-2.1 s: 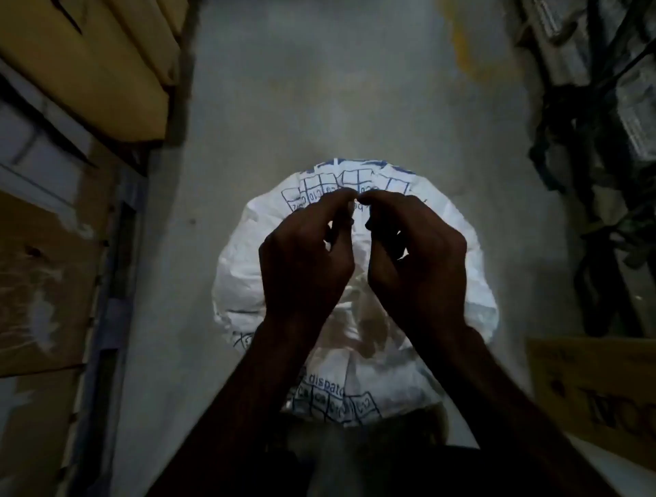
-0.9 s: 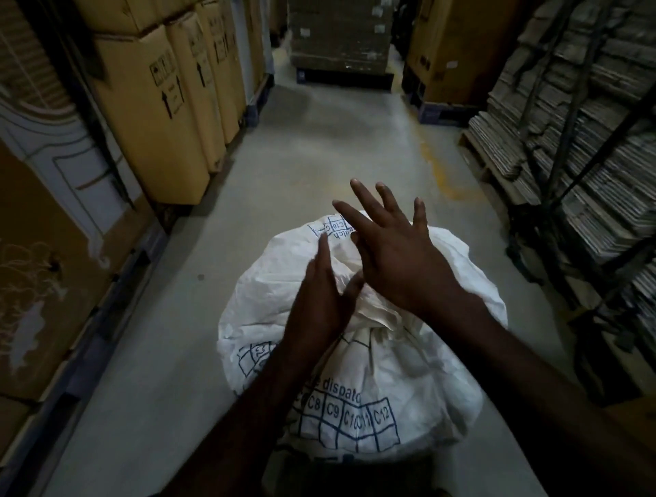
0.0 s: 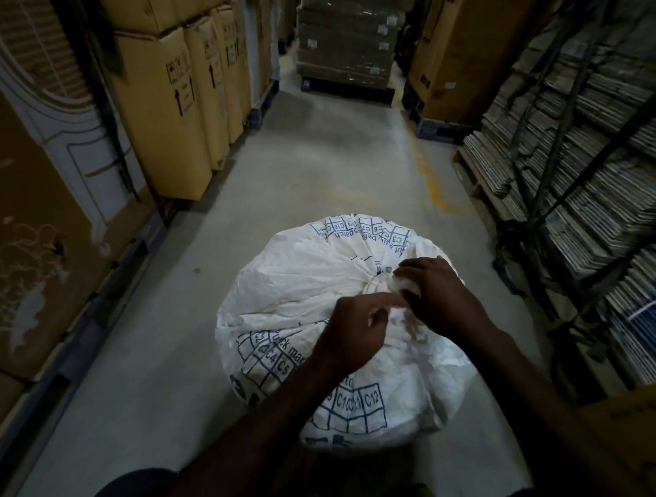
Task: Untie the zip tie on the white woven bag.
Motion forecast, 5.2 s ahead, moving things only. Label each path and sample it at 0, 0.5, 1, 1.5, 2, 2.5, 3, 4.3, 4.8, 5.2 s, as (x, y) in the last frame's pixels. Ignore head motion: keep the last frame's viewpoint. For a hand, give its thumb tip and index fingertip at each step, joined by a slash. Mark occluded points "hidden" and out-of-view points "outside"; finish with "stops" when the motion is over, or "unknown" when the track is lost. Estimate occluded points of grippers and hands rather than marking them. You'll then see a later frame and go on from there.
white woven bag: (346, 328) (343, 329) (348, 324) (344, 323) (348, 320) (351, 312) stops
black zip tie: hidden hidden (375, 296) (375, 296) (375, 296) (370, 295) (388, 317) (458, 375) (492, 354) (510, 367)
left hand: (376, 307)/(400, 296) (388, 286)/(388, 274) (363, 240)/(362, 223) (358, 250)/(380, 223) (372, 262)/(384, 225) (346, 249)/(360, 209) (365, 312)/(369, 309) (441, 353)/(444, 351) (465, 326)/(466, 327) (449, 339)/(449, 335)
right hand: (404, 294)/(395, 275) (412, 289)/(399, 265) (403, 297)/(410, 247) (397, 261)/(397, 226) (398, 292)/(405, 256) (372, 314)/(366, 295) (390, 343)/(381, 319) (464, 403)/(459, 382) (516, 408)/(513, 389) (547, 393)/(553, 383)

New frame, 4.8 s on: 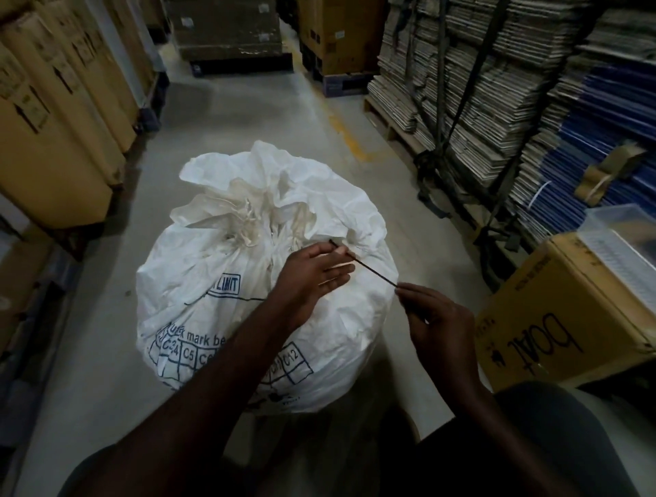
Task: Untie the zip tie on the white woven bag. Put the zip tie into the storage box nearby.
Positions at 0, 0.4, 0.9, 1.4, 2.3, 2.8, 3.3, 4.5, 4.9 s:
white woven bag: (264, 279) (264, 279) (264, 279) (264, 279) (264, 279) (264, 279) (264, 279) (271, 289) (281, 285)
black zip tie: (367, 266) (376, 270) (500, 253) outside outside outside outside hidden hidden
left hand: (346, 251)/(350, 252) (333, 266)/(332, 263) (420, 227)/(423, 230) (630, 216)/(627, 220) (629, 216)/(625, 220) (642, 230)/(637, 222) (567, 246)/(582, 226) (253, 218)/(256, 188) (195, 237)/(184, 214)
right hand: (404, 305)/(396, 291) (420, 283)/(418, 272) (545, 288)/(540, 274) outside outside outside (631, 260)/(615, 253) (291, 214)/(283, 182) (273, 224)/(257, 185)

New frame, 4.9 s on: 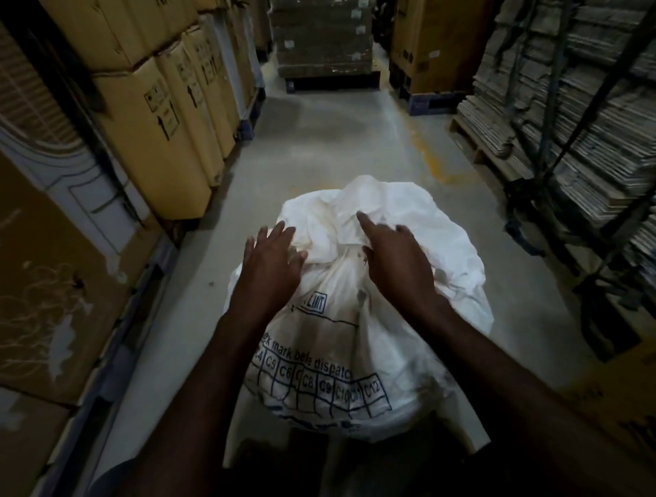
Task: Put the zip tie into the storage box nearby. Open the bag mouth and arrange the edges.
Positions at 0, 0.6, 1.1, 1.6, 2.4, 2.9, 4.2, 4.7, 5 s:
white woven bag: (357, 305) (360, 305) (363, 306) (348, 303) (360, 303) (363, 292) (367, 281) (371, 284) (372, 283)
left hand: (299, 253)/(290, 229) (339, 269)/(352, 213) (265, 326)/(297, 313) (324, 308)/(336, 298) (317, 329)/(297, 283) (346, 265)/(344, 236) (331, 258)/(333, 205) (303, 232)/(322, 208) (315, 240)/(324, 207)
right hand: (373, 249)/(364, 210) (353, 404)/(334, 379) (330, 295)/(356, 245) (286, 380)/(287, 340) (461, 321)/(474, 296) (424, 279)/(420, 251) (334, 253)/(342, 249) (312, 369)/(308, 342) (321, 358)/(315, 334)

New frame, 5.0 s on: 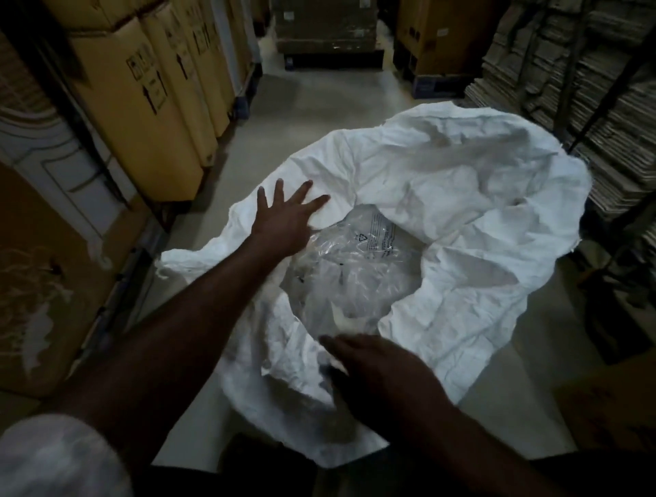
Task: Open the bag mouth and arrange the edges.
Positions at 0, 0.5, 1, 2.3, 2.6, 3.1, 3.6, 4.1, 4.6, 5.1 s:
white woven bag: (377, 277) (354, 283) (362, 309) (354, 322) (366, 328) (353, 318) (357, 317) (351, 307) stops
left hand: (317, 228)/(327, 192) (349, 313)/(336, 253) (374, 390)/(378, 337) (356, 371)/(356, 338) (411, 389)/(398, 331) (368, 378)/(368, 353) (402, 439)/(387, 383) (390, 354)/(400, 300) (379, 356)/(383, 335) (358, 406)/(365, 329)
right hand: (324, 365)/(317, 336) (453, 324)/(455, 301) (399, 420)/(389, 381) (430, 385)/(417, 360) (439, 365)/(419, 352) (403, 419)/(383, 343) (436, 358)/(416, 337) (431, 337)/(411, 284) (437, 382)/(428, 327) (477, 336)/(470, 328)

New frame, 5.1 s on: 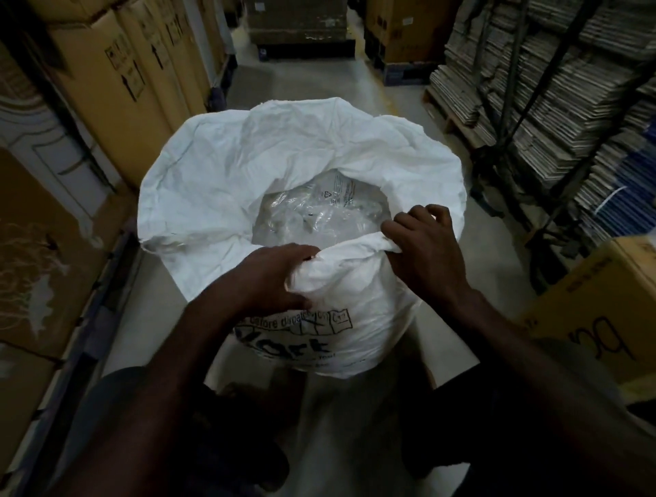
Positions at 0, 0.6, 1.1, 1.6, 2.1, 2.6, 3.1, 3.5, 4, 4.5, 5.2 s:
white woven bag: (305, 231) (306, 232) (310, 234) (319, 239) (315, 238) (304, 231) (298, 233) (301, 232) (296, 235) (290, 220) (322, 226)
left hand: (314, 303)/(319, 252) (306, 253)/(301, 224) (262, 253)/(248, 257) (284, 314)/(276, 308) (283, 297)/(285, 270) (260, 263)/(267, 228) (324, 273)/(317, 254) (338, 318)/(319, 295) (387, 268)/(374, 219) (405, 198)/(388, 171) (436, 209)/(416, 190)
right hand: (398, 247)/(391, 239) (329, 254)/(332, 219) (326, 276)/(331, 259) (313, 328)/(313, 263) (317, 292)/(314, 266) (356, 258)/(340, 229) (335, 291)/(313, 244) (373, 259)/(351, 254) (419, 224)/(444, 224) (439, 215)/(431, 201) (424, 229)/(434, 223)

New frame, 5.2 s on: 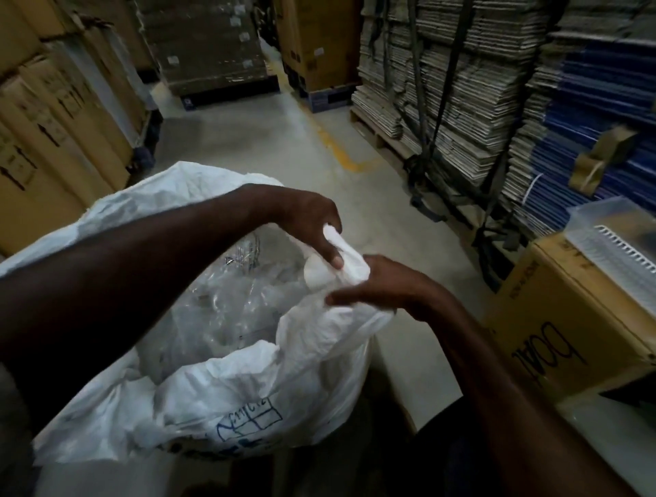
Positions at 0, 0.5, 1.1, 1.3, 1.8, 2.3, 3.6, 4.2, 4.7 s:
white woven bag: (210, 318) (210, 311) (194, 313) (189, 308) (182, 312) (182, 325) (225, 318) (193, 322) (224, 312)
left hand: (341, 263)/(319, 244) (340, 185)/(324, 194) (357, 240)/(333, 239) (363, 226)/(352, 222) (358, 264)/(297, 230) (349, 283)/(354, 252) unknown
right hand: (325, 297)/(343, 278) (359, 300)/(342, 273) (351, 286)/(365, 241) (317, 302)/(351, 238) (355, 302)/(334, 290) (316, 220)/(338, 186) (285, 237)/(265, 201) (295, 227)/(287, 218) (265, 238)/(232, 198)

